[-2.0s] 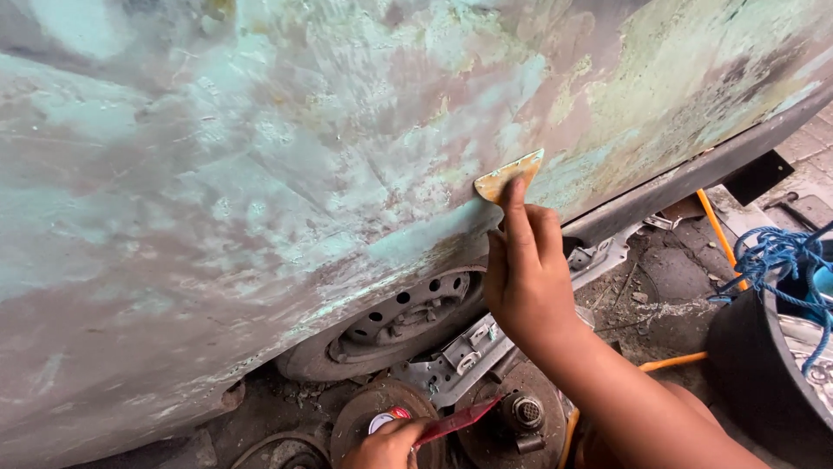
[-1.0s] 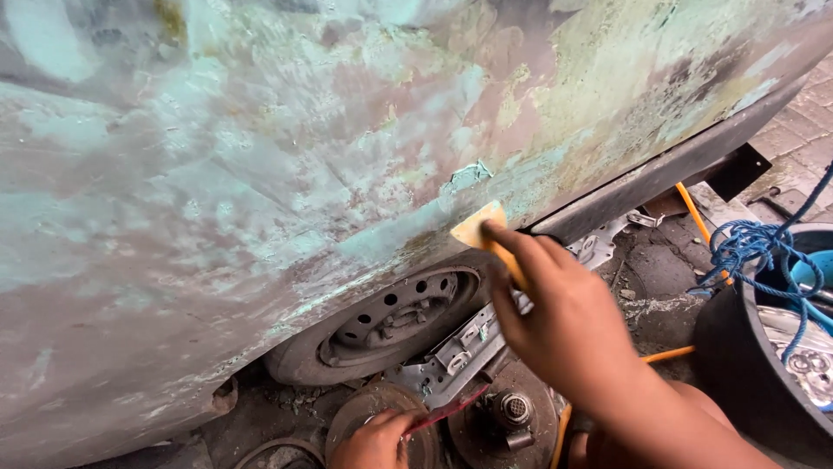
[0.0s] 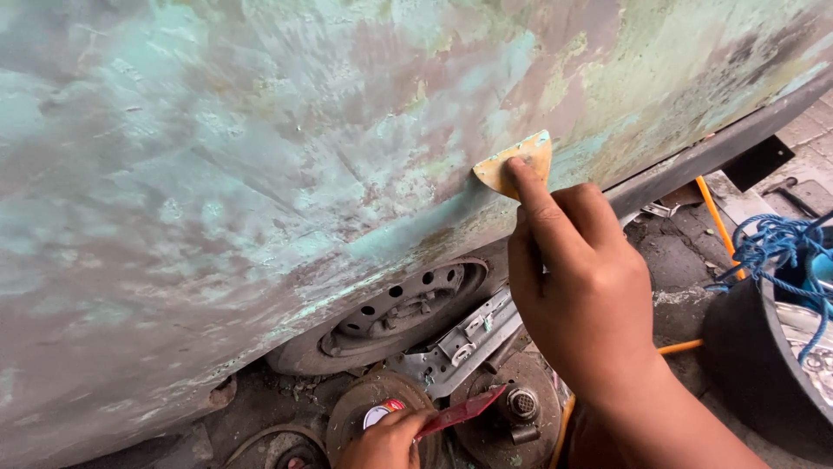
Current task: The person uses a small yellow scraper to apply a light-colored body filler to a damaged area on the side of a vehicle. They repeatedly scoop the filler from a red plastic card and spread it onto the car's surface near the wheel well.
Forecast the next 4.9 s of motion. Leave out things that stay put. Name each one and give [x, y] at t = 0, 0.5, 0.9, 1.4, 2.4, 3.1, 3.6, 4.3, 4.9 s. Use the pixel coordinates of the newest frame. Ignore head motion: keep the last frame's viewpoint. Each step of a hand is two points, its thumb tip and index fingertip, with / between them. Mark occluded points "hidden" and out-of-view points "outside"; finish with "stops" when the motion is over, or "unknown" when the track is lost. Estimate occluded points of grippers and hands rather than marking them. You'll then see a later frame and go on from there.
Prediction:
small yellow scraper: [517, 168] [507, 193] [495, 214] [502, 255] [487, 223] [499, 199] [487, 233] [508, 188] [502, 192]
left hand: [408, 450]/[436, 410] [415, 445]/[440, 413] [416, 440]/[443, 410] [418, 438]/[440, 409] [414, 446]/[442, 415] [419, 436]/[443, 409] [414, 439]/[441, 411] [416, 442]/[441, 403] [415, 451]/[442, 411]
right hand: [534, 220]/[518, 165] [519, 244]/[508, 192] [499, 257]/[493, 218] [515, 294]/[500, 251] [488, 264]/[488, 225] [504, 243]/[506, 204] [487, 272]/[489, 235] [528, 237]/[514, 184] [516, 237]/[502, 187]

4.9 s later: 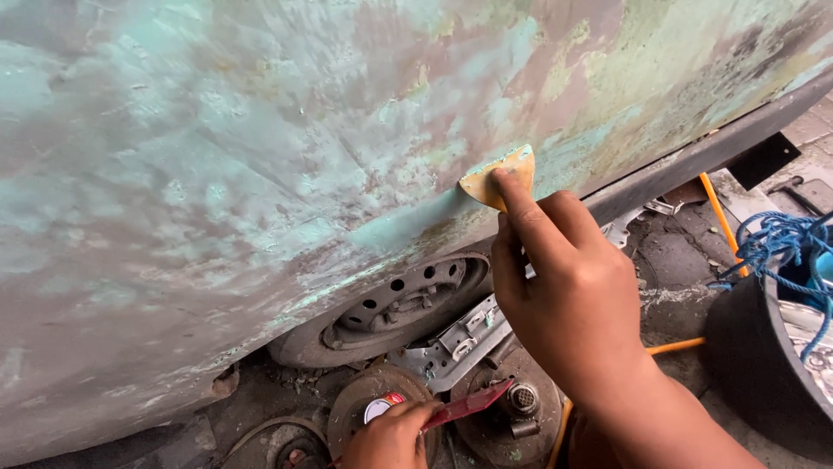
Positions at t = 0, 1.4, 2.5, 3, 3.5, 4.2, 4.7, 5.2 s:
small yellow scraper: [501, 179] [483, 215] [462, 243] [514, 219] [559, 168] [526, 174] [476, 199] [427, 221]
red plastic card: [462, 406] [455, 404] [450, 414] [449, 412] [460, 390] [475, 389] [460, 407] [453, 427]
left hand: [414, 439]/[441, 401] [416, 430]/[439, 399] [404, 446]/[433, 413] [398, 449]/[428, 412] [422, 421]/[443, 387] [435, 416]/[460, 387] [436, 443]/[440, 402] [425, 460]/[428, 427]
right hand: [515, 224]/[501, 173] [496, 273]/[488, 209] [470, 292]/[460, 241] [544, 246]/[565, 196] [570, 163]/[586, 156] [528, 171]/[546, 170] [483, 193]/[502, 195] [438, 216]/[455, 223]

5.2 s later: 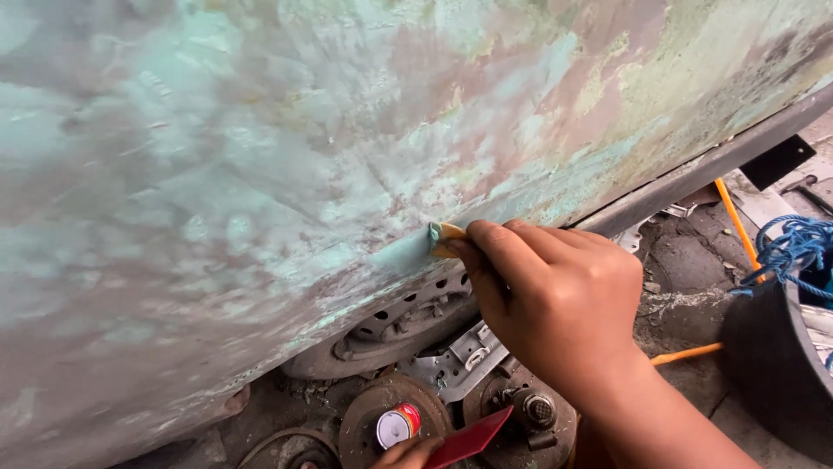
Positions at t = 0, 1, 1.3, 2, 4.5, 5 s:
small yellow scraper: [446, 238] [402, 258] [370, 295] [599, 177] [513, 217] [484, 228]
red plastic card: [467, 440] [452, 454] [447, 459] [486, 419] hidden [360, 422]
right hand: [459, 233]/[477, 240] [417, 251]/[426, 250] [374, 298]/[390, 288] [612, 173]/[627, 171] [530, 206]/[538, 218] [499, 218]/[510, 225]

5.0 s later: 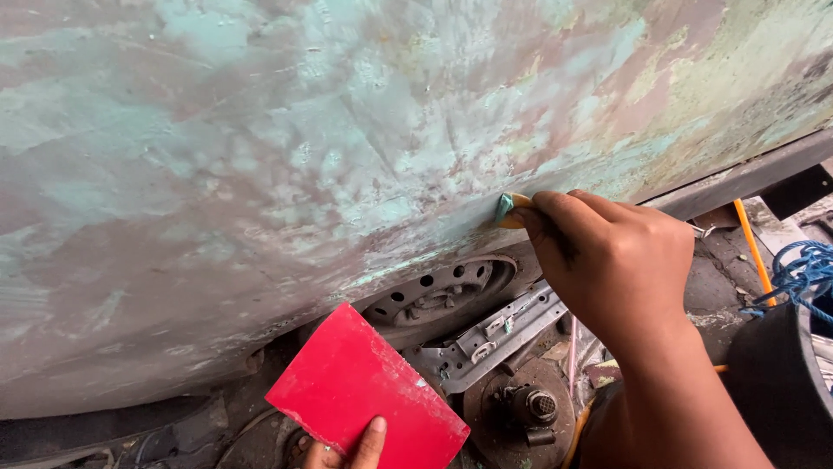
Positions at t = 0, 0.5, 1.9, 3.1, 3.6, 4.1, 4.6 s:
small yellow scraper: [513, 208] [472, 220] [475, 342] [460, 351] [453, 356] [449, 358] [444, 358]
red plastic card: [366, 393] [353, 402] [363, 392] [361, 392] [360, 396] [362, 404] [362, 417]
left hand: [380, 422]/[355, 415] [368, 430]/[349, 428] [382, 413]/[359, 379] [388, 406]/[365, 380] [390, 408]/[365, 380] [391, 413]/[368, 387] [392, 420]/[370, 397]
right hand: [528, 200]/[538, 208] [486, 213]/[497, 220] [499, 356]/[470, 331] [489, 357]/[458, 337] [486, 357]/[451, 341] [482, 359]/[446, 340] [479, 358]/[441, 341]

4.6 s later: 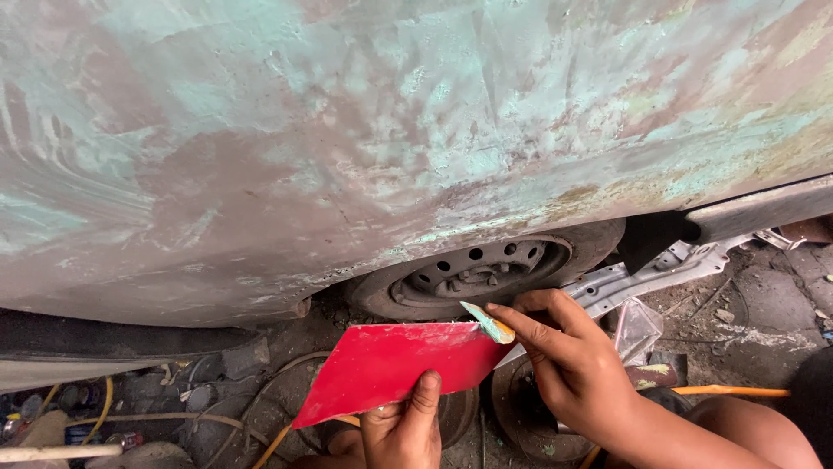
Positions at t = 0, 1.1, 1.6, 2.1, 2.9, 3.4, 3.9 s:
small yellow scraper: [492, 323] [487, 314] [511, 305] [548, 271] [520, 313] [513, 317] [506, 319]
red plastic card: [400, 369] [405, 372] [422, 361] [416, 333] [407, 335] [407, 340] [405, 345]
left hand: [428, 376]/[409, 352] [434, 378]/[420, 358] [453, 368]/[441, 355] [430, 357]/[404, 331] [421, 359]/[394, 328] [425, 363]/[396, 328] [425, 365]/[396, 329]
right hand: [528, 329]/[491, 306] [527, 329]/[488, 296] [554, 326]/[515, 288] [558, 302]/[554, 264] [551, 321]/[522, 304] [560, 323]/[518, 306] [561, 324]/[515, 307]

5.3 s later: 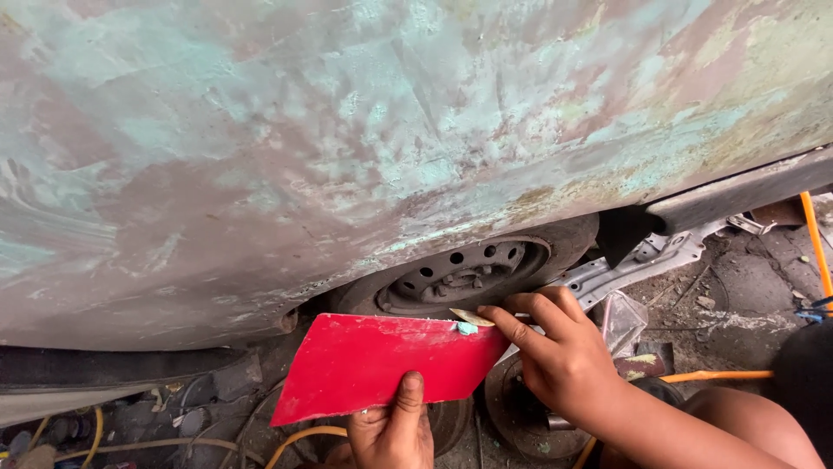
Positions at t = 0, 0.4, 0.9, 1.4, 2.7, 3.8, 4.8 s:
small yellow scraper: [474, 317] [498, 298] [500, 313] [483, 316] [479, 318] [495, 312] [511, 303]
red plastic card: [385, 365] [385, 370] [372, 372] [404, 390] [392, 352] [397, 389] [412, 335]
left hand: [412, 376]/[385, 346] [411, 379]/[382, 356] [403, 372]/[376, 353] [428, 370]/[434, 353] [414, 371]/[383, 335] [427, 377]/[424, 363] [428, 358]/[413, 341]
right hand: [528, 325]/[487, 305] [543, 315]/[515, 286] [523, 320]/[516, 322] [503, 327]/[493, 321] [536, 327]/[492, 305] [512, 326]/[503, 320] [528, 319]/[510, 314]

